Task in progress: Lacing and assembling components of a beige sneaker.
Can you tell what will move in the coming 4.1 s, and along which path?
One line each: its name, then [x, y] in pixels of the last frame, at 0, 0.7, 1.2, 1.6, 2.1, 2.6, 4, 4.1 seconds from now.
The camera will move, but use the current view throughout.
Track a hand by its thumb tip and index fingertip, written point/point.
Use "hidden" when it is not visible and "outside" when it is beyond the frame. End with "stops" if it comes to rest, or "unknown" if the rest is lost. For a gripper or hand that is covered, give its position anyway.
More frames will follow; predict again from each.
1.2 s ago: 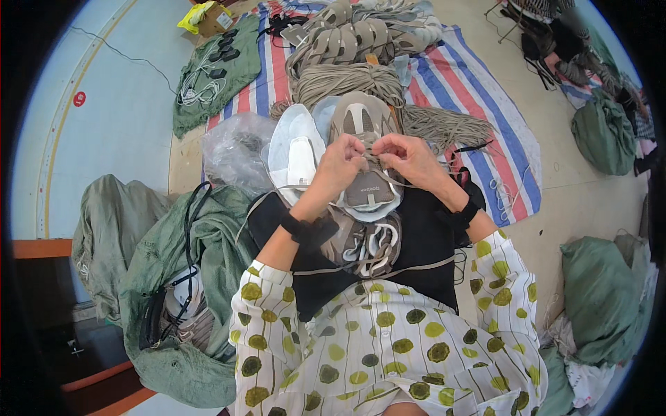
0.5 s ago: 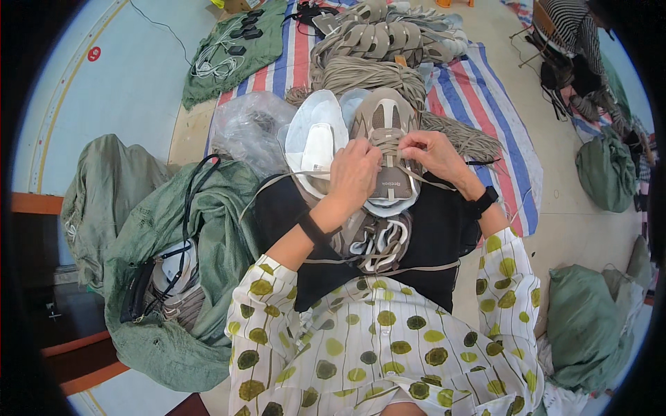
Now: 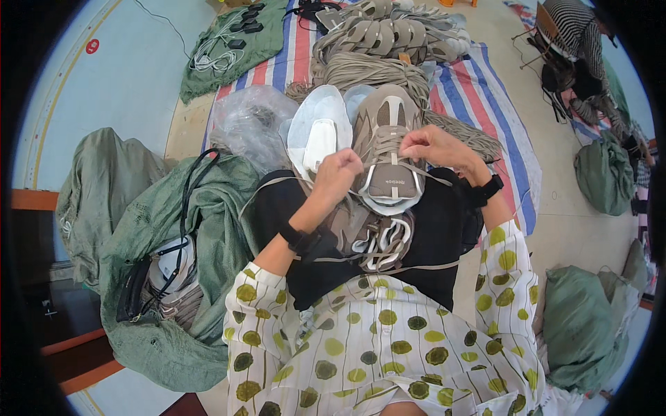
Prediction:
left hand: [356, 164]/[357, 168] [364, 166]/[358, 165] [359, 162]/[359, 166] [365, 157]/[366, 162] [375, 166]/[369, 153] [364, 157]/[362, 155] [213, 181]/[216, 172] [239, 172]/[244, 163]
right hand: [404, 155]/[407, 156] [403, 153]/[400, 150] [398, 158]/[397, 145] [408, 167]/[414, 161] [419, 177]/[423, 163] [423, 188]/[411, 166] [498, 195]/[492, 195] [485, 188]/[478, 189]

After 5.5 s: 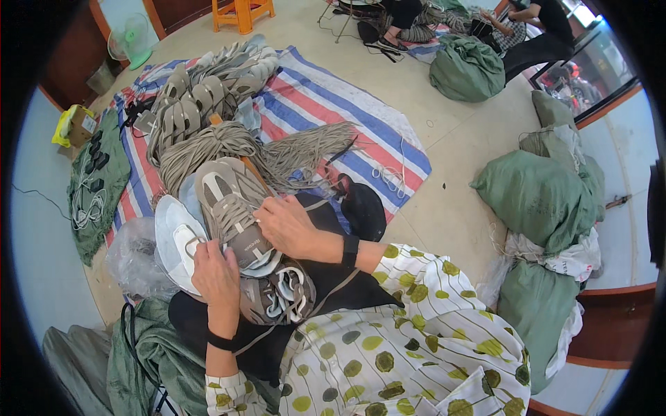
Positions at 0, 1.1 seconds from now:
left hand: [227, 251]/[217, 244] [246, 246]/[243, 239]
right hand: [264, 227]/[261, 218] [299, 277]/[292, 273]

